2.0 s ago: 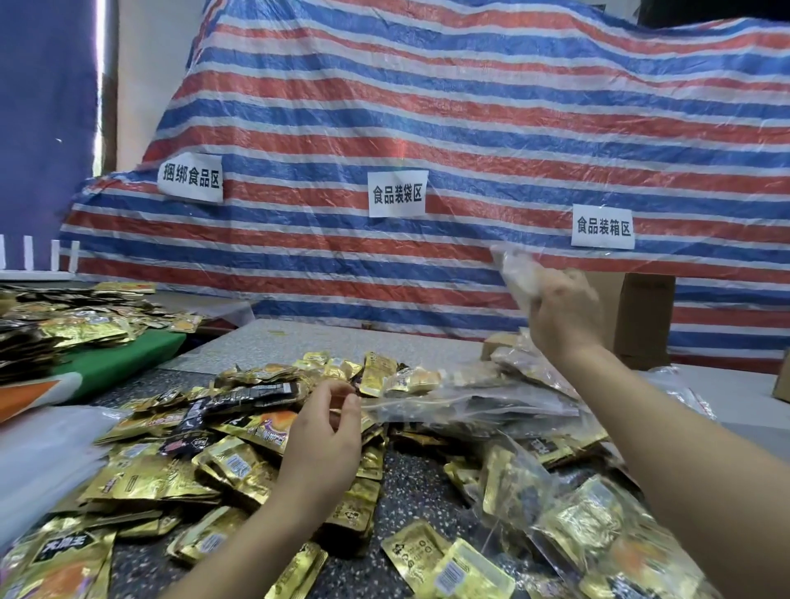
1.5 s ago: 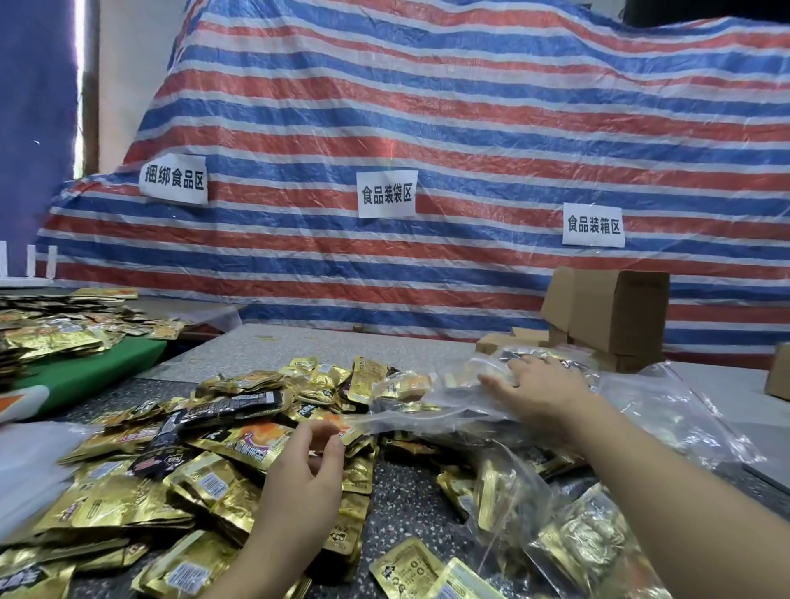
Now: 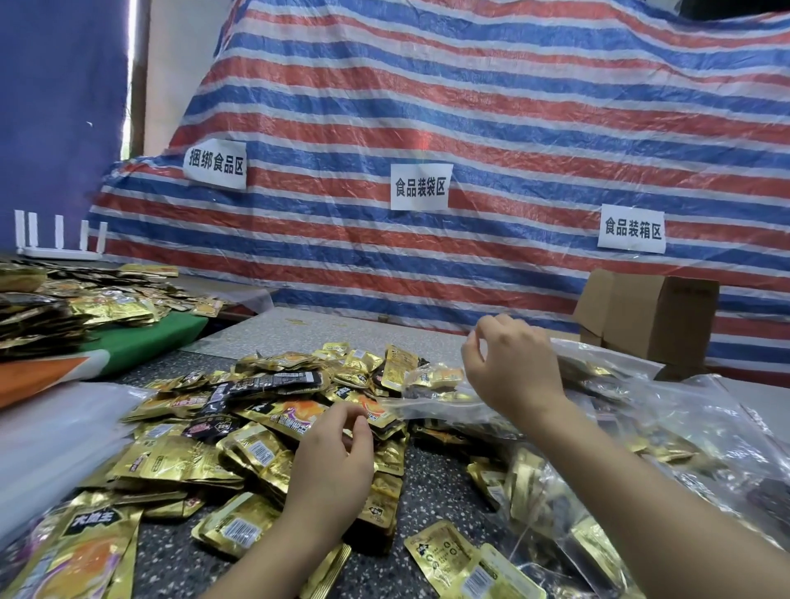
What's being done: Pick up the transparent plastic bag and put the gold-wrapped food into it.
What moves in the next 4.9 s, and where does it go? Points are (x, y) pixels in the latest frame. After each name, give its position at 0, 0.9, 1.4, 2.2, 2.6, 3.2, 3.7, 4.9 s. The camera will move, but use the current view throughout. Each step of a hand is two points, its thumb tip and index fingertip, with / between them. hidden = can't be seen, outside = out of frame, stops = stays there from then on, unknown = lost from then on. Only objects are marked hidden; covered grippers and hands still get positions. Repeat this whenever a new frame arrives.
transparent plastic zip bag: (56, 445) (11, 484) (6, 498) (71, 430) (220, 353) (327, 516) (362, 522) (362, 501)
left hand: (364, 415)/(375, 422) (112, 395)/(103, 359) (112, 428)/(90, 411) (95, 374)/(89, 392) (213, 366)/(225, 346) (353, 549)/(362, 535) (429, 483)/(411, 508) (404, 466)/(404, 508)
right hand: (472, 333)/(482, 350) (386, 373)/(391, 389) (386, 385)/(392, 401) (385, 396)/(394, 417) (378, 390)/(387, 424) (409, 436)/(409, 464) (408, 449)/(398, 485) (395, 479)/(395, 501)

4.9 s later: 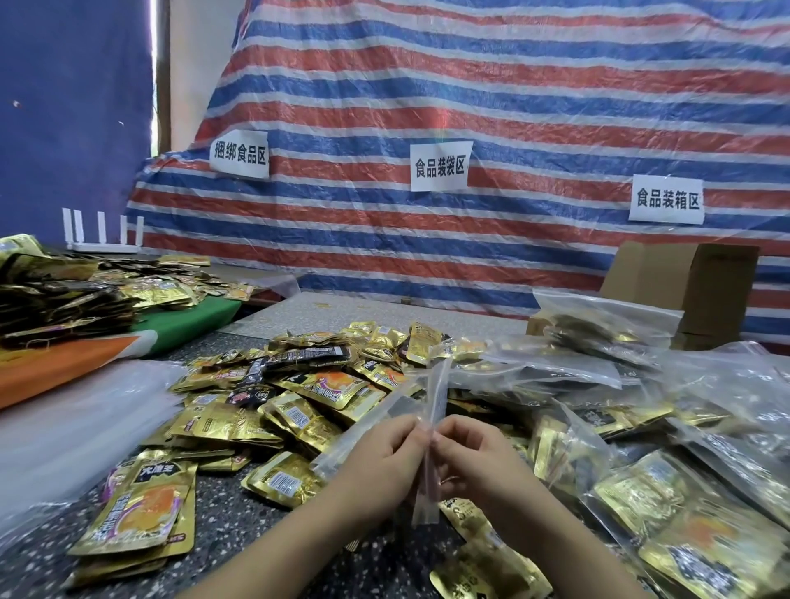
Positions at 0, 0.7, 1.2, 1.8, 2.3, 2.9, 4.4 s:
transparent plastic zip bag: (395, 432) (398, 438) (394, 433) (397, 433) (408, 446) (415, 440) (415, 417)
left hand: (431, 424)/(432, 460) (432, 442)/(427, 470) (431, 436)/(434, 472) (425, 418)/(427, 449) (423, 413)/(428, 455) (412, 415)/(419, 450) (422, 440)/(428, 458)
right hand: (423, 436)/(423, 455) (423, 467)/(431, 481) (425, 457)/(436, 469) (424, 429)/(434, 453) (423, 431)/(428, 448) (412, 439)/(417, 467) (419, 449)/(440, 478)

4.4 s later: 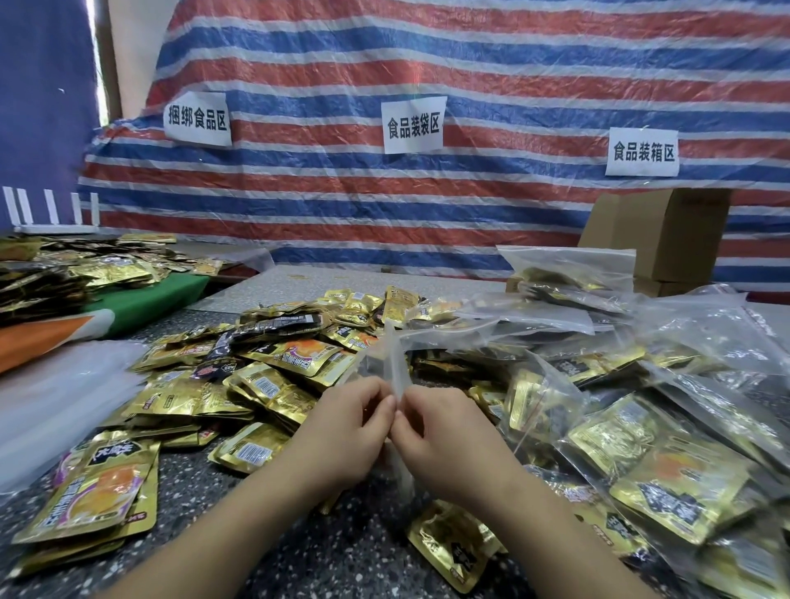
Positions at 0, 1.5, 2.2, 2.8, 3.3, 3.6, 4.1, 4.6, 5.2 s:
transparent plastic zip bag: (385, 377) (389, 381) (394, 369) (404, 370) (417, 366) (403, 358) (356, 363) (339, 372) (342, 397)
left hand: (393, 399)/(400, 417) (349, 376)/(337, 405) (378, 350)/(368, 355) (379, 382)/(388, 369) (389, 376)/(365, 388) (374, 351)/(345, 366) (289, 259)/(281, 322) (247, 284)/(265, 332) (290, 315)/(289, 352)
right hand: (390, 408)/(412, 434) (458, 367)/(467, 396) (441, 375)/(455, 405) (434, 378)/(443, 410) (450, 358)/(468, 390) (434, 307)/(447, 291) (401, 285)/(407, 310) (365, 304)/(365, 306) (360, 351)/(371, 346)

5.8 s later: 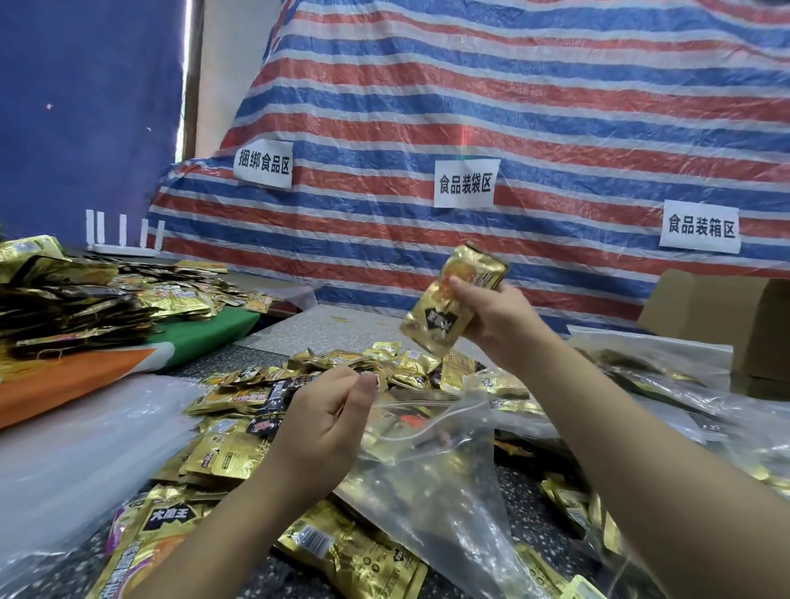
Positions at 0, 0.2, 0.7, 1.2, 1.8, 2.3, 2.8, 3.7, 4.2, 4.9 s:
transparent plastic zip bag: (430, 488) (433, 480) (435, 491) (428, 517) (428, 528) (455, 454) (446, 467) (399, 503) (391, 516) (396, 525)
bundle of gold snack packets: (453, 300) (442, 291) (427, 361) (432, 429) (426, 502) (432, 536) (426, 575) (435, 575) (426, 583) (433, 591)
bundle of gold snack packets: hidden hidden hidden hidden hidden hidden hidden hidden (370, 414) (390, 424)
left hand: (369, 374)/(358, 420) (363, 370)/(360, 419) (356, 368)/(365, 409) (346, 362)/(345, 422) (362, 353)/(386, 407) (415, 270)/(435, 338) (401, 274)/(419, 343) (344, 379)/(367, 423) (345, 382)/(356, 430) (349, 387)/(356, 435)
right hand: (448, 282)/(444, 283) (443, 270)/(429, 270) (411, 347)/(406, 337) (406, 417)/(410, 413) (407, 451)/(428, 448) (459, 322)/(499, 362) (454, 314)/(482, 356) (374, 394)/(404, 402) (361, 430)/(399, 427) (382, 450)/(408, 435)

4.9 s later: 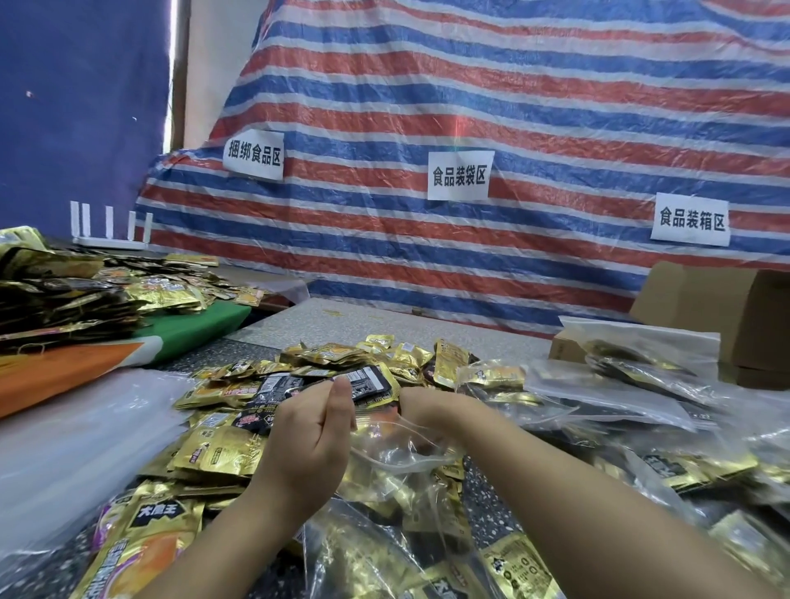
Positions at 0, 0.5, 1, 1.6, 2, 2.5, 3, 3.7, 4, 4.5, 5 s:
transparent plastic zip bag: (389, 519) (385, 524) (387, 522) (389, 528) (394, 535) (399, 536) stops
bundle of gold snack packets: (426, 584) (410, 593) outside outside outside outside outside stops
bundle of gold snack packets: (383, 417) (404, 389) (415, 406) (456, 378) (509, 439) (507, 442) (500, 452) (501, 456) (512, 451) (511, 449) (535, 433)
left hand: (340, 380)/(348, 429) (345, 381)/(348, 431) (352, 386)/(349, 432) (353, 388)/(349, 436) (354, 389)/(350, 437) (357, 391)/(350, 442) (360, 395)/(352, 447) (361, 397)/(351, 447) (362, 395)/(353, 447) stops
right hand: (376, 443)/(402, 427) (411, 408)/(414, 388) (432, 430)/(447, 429) (443, 400)/(458, 386) (486, 458)/(498, 435) (507, 440)/(504, 437) (490, 471)/(490, 458) (488, 477)/(490, 465) (494, 477)/(504, 451) (500, 473)/(504, 448) (521, 455)/(525, 427)

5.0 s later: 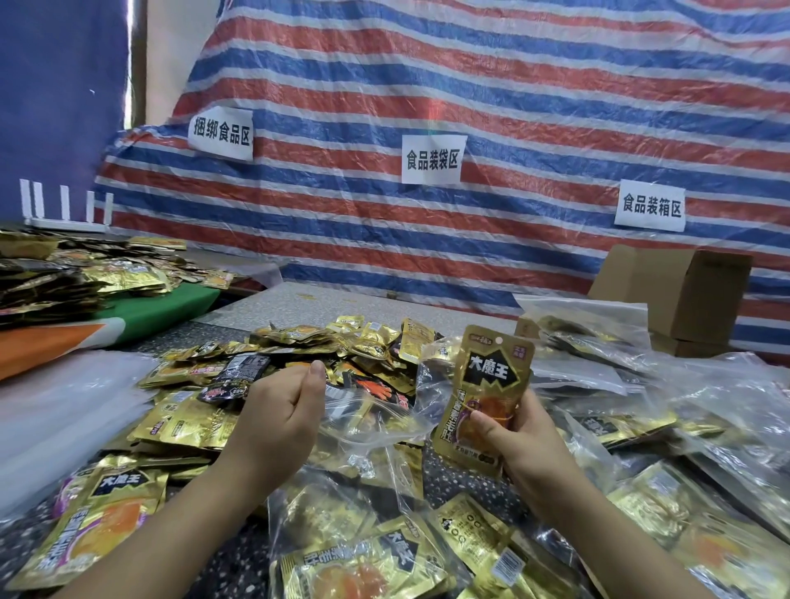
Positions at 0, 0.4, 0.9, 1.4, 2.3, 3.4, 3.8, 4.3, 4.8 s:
transparent plastic zip bag: (355, 494) (356, 495) (353, 506) (353, 503) (364, 513) (370, 517) (377, 521) (399, 513) (417, 456)
bundle of gold snack packets: (362, 564) (363, 564) (361, 565) (357, 567) (353, 581) (363, 588) (370, 593) outside (377, 559)
bundle of gold snack packets: (484, 399) (465, 293) (357, 357) (369, 381) (397, 416) (419, 429) (430, 439) (439, 460) (417, 453)
left hand: (318, 363)/(317, 413) (311, 359)/(330, 400) (298, 352)/(325, 394) (291, 341)/(294, 409) (322, 340)/(290, 414) (336, 391)/(359, 414) (351, 381)/(374, 392) (378, 358)/(393, 389) (377, 264)/(396, 297)
right hand: (470, 419)/(477, 394) (453, 317)/(445, 298) (366, 395)/(356, 369) (372, 402)/(374, 401) (395, 438)/(401, 432) (394, 414)/(424, 430) (401, 426)/(426, 433) (422, 442)/(429, 440) (417, 283)/(451, 352)

